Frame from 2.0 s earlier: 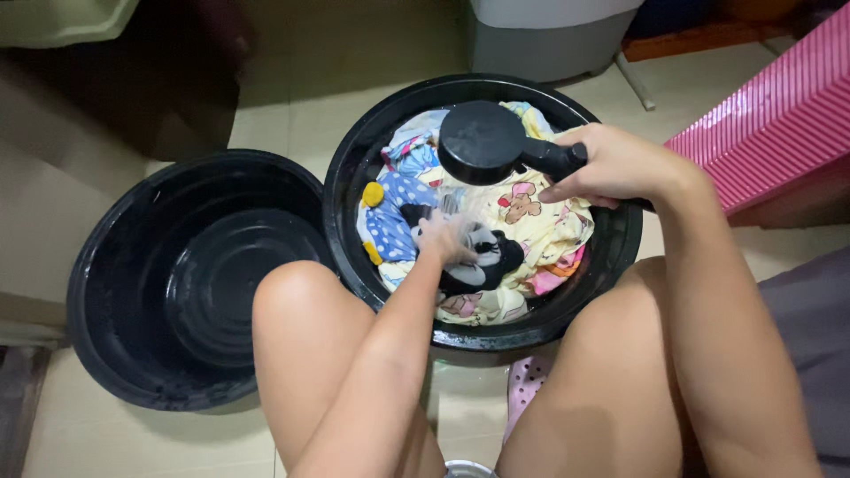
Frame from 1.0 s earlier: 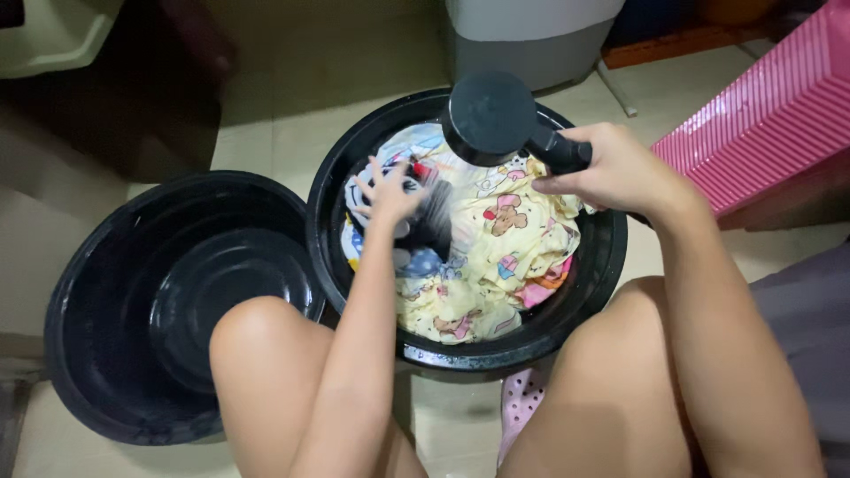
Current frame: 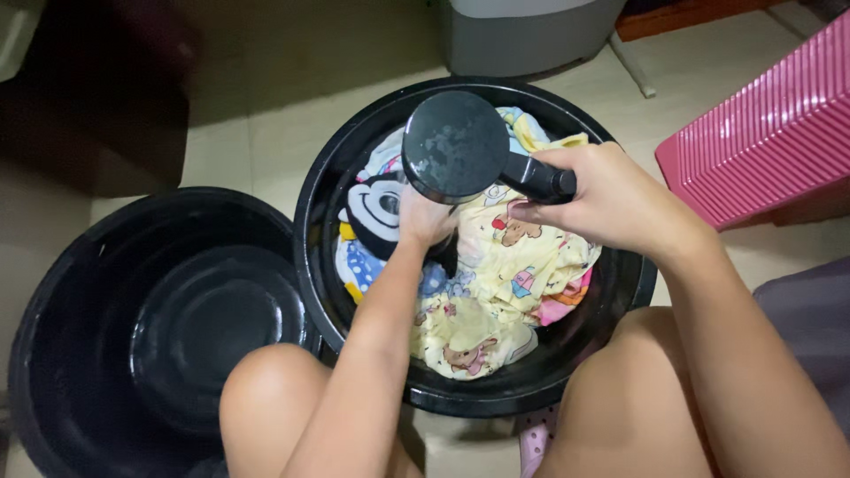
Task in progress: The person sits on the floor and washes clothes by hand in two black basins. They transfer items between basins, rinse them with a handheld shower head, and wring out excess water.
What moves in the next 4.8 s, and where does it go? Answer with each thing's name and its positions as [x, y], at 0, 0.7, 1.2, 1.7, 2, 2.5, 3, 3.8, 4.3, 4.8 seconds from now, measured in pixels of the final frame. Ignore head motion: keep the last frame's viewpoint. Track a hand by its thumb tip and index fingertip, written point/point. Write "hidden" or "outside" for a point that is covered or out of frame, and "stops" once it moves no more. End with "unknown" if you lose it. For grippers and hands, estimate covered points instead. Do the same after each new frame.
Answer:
black handheld shower head: [478, 153] [460, 143] [431, 161] [441, 170] [505, 146] [539, 156] [531, 155] [471, 165] [427, 191] [408, 213]
Minnie Mouse plush toy in blue polka-dot dress: [393, 236] [404, 233] [415, 247] [420, 245] [424, 246] [450, 241] [457, 239] [444, 246] [434, 242] [446, 252]
left hand: [467, 208]/[463, 183] [371, 192]/[335, 204] [440, 215]/[410, 185] [433, 210]/[408, 197] [472, 176]/[441, 169] [489, 243]/[471, 199] [505, 240]/[461, 194] [450, 192]/[417, 169] [405, 264]/[363, 233] [467, 272]/[456, 267]
right hand: [513, 218]/[515, 188] [497, 209]/[504, 182] [474, 222]/[480, 193] [488, 231]/[496, 207] [545, 208]/[554, 174] [569, 223]/[600, 217] [561, 222]/[580, 208] [514, 222]/[519, 192] [476, 246]/[482, 219] [459, 274]/[478, 250]

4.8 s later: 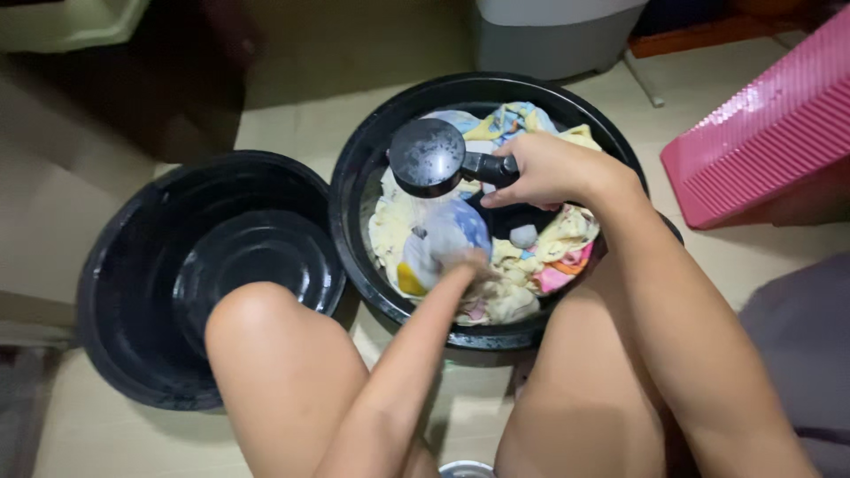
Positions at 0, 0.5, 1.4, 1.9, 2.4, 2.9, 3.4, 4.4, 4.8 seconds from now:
black handheld shower head: [446, 159] [473, 181] [521, 120] [508, 130] [478, 142] [481, 133] [491, 133] [473, 144] [475, 140]
Minnie Mouse plush toy in blue polka-dot dress: [465, 232] [479, 235] [484, 205] [481, 206] [488, 215] [487, 209] [473, 207] stops
left hand: [483, 251]/[472, 247] [484, 252]/[463, 208] [460, 170]/[458, 149] [435, 200]/[409, 203] [488, 230]/[437, 197] [455, 192]/[441, 172] [413, 221]/[405, 217] [437, 201]/[454, 201] [434, 200]/[445, 201]
right hand: [484, 209]/[500, 195] [511, 225]/[509, 214] [540, 169]/[554, 163] [533, 180]/[540, 171] [513, 187]/[515, 170] [508, 179]/[516, 166] [515, 179]/[529, 175] [502, 190]/[514, 184] [504, 186]/[512, 176]

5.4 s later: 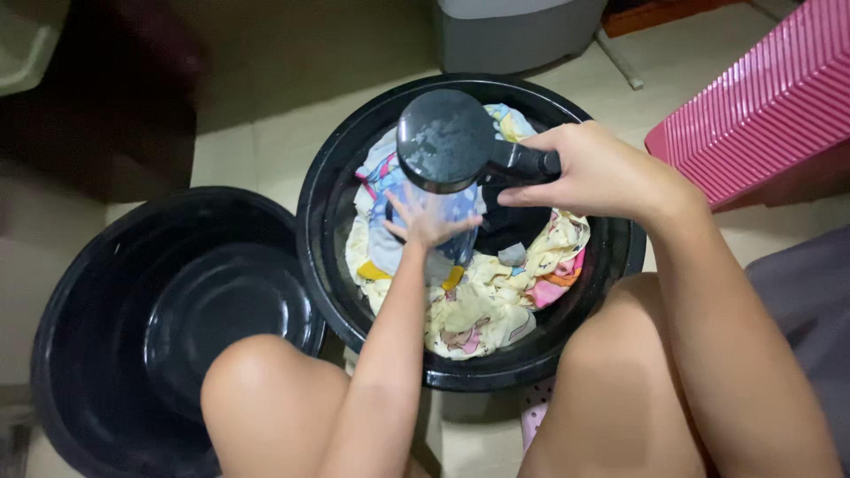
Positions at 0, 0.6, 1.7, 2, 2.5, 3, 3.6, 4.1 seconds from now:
black handheld shower head: [466, 147] [469, 146] [469, 161] [459, 160] [437, 185] [436, 179] [467, 181] [456, 190]
Minnie Mouse plush toy in blue polka-dot dress: [458, 226] [452, 237] [465, 251] [456, 251] [458, 257] [474, 266] [460, 259] [470, 266]
left hand: [477, 221]/[441, 179] [441, 238]/[419, 213] [496, 239]/[465, 219] [467, 229]/[456, 232] [405, 210]/[393, 213] [453, 258]/[441, 241] [376, 226]/[373, 231] [449, 250]/[434, 239]
right hand: [504, 201]/[508, 180] [509, 198]/[516, 180] [514, 215]/[510, 187] [503, 216]/[503, 193] [483, 236]/[486, 215] [474, 229]/[485, 210] [505, 235]/[516, 225] [492, 242]/[510, 228]

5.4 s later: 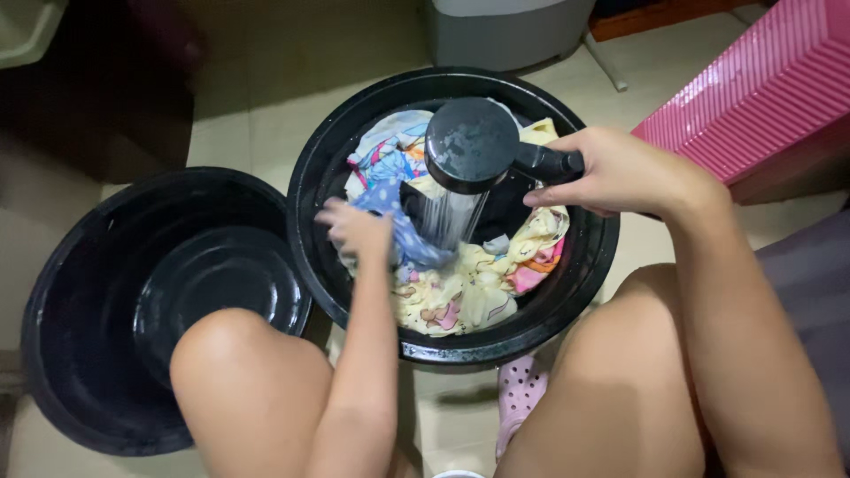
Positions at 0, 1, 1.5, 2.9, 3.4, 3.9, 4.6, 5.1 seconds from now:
black handheld shower head: [493, 150] [381, 136] hidden hidden hidden hidden hidden [470, 199]
Minnie Mouse plush toy in blue polka-dot dress: [432, 223] [440, 219] [429, 224] [411, 227] [403, 243] stops
left hand: [391, 214]/[330, 206] [418, 204]/[413, 207] [348, 165]/[335, 160] [415, 226]/[400, 215] [428, 241]/[401, 201] [428, 252]/[376, 203] [425, 251]/[376, 203] [422, 264]/[374, 204]
right hand: [525, 202]/[535, 193] [477, 196]/[480, 175] [531, 195]/[549, 191] [506, 185]/[530, 173] [465, 216]/[477, 195] [467, 204]/[485, 182] [516, 204]/[540, 194] [522, 198]/[533, 176]

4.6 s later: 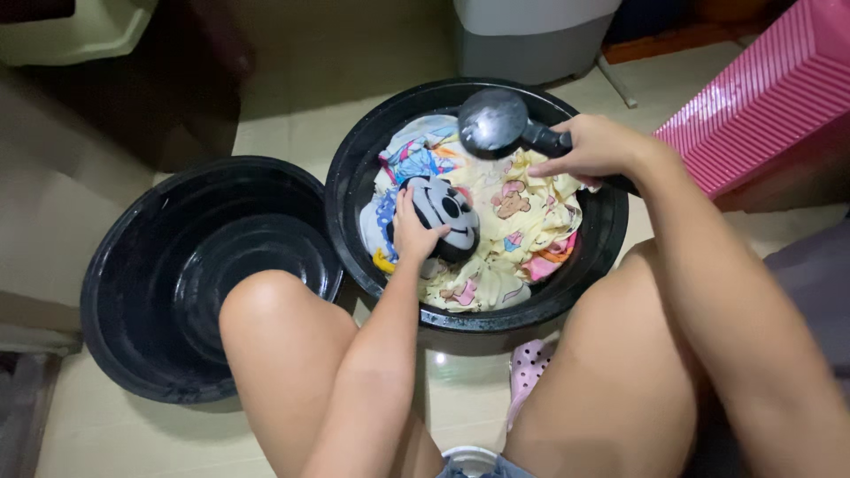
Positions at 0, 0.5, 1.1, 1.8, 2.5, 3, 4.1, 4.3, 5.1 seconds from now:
black handheld shower head: [510, 129] [503, 155] [508, 141] [508, 141] [508, 141] [508, 141] [436, 101] [434, 101] [416, 93]
Minnie Mouse plush toy in blue polka-dot dress: [428, 226] [429, 223] [432, 218] [438, 173] [441, 175] [435, 168] [426, 225] [426, 229] [426, 221]
left hand: [448, 232]/[408, 187] [445, 243]/[405, 189] [464, 204]/[443, 176] [457, 156]/[427, 104] [416, 144]/[434, 145] [419, 124]/[410, 116] [407, 174]/[403, 179] [413, 169]/[417, 177] [382, 186]/[383, 198]
right hand: [535, 177]/[555, 172] [537, 191]/[547, 172] [487, 198]/[468, 206] [489, 105]/[449, 127] [444, 121]/[460, 128] [464, 115]/[447, 124] [475, 159]/[480, 140] [472, 152]/[492, 129] [458, 150]/[464, 136]

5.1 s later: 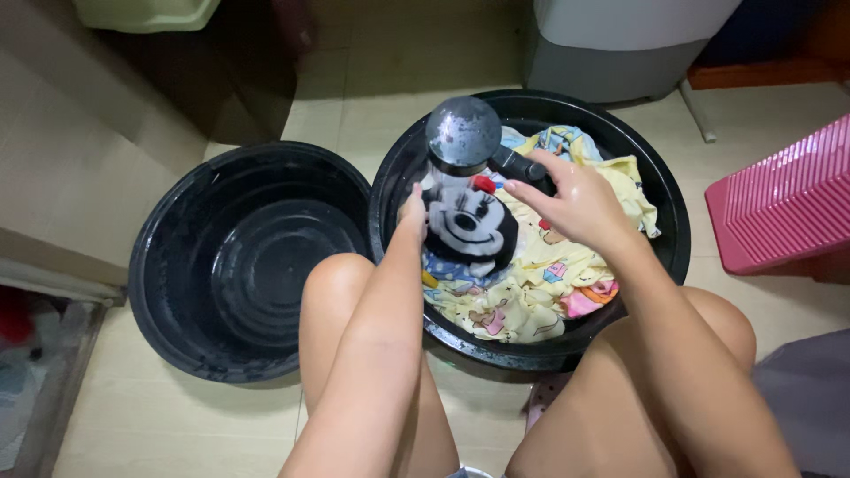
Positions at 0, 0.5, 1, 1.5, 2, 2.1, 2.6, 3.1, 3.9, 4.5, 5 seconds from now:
black handheld shower head: [481, 145] [490, 141] [495, 139] [551, 157] [539, 128] [526, 133] [493, 152] [467, 168] [489, 160] [511, 155] [505, 153]
Minnie Mouse plush toy in blue polka-dot dress: [462, 236] [468, 243] [470, 241] [455, 235] [466, 234] [467, 234] [461, 236] [460, 239] [473, 235] [472, 235] [479, 232]
left hand: [423, 195]/[422, 206] [448, 219]/[435, 200] [448, 210]/[442, 188] [499, 275]/[503, 231] [458, 199]/[429, 180] [448, 193]/[422, 183] [417, 193]/[413, 200] [434, 214]/[408, 219] [432, 205]/[442, 208] [435, 198]/[453, 215] [435, 187]/[434, 183]
right hand: [513, 190]/[520, 172] [520, 181]/[529, 170] [518, 179]/[528, 172] [582, 195]/[583, 182] [562, 177]/[568, 158] [552, 184]/[551, 164] [526, 197]/[532, 173] [501, 209]/[504, 190] [520, 205]/[524, 186] [535, 194]/[544, 173] [527, 195]/[531, 169]

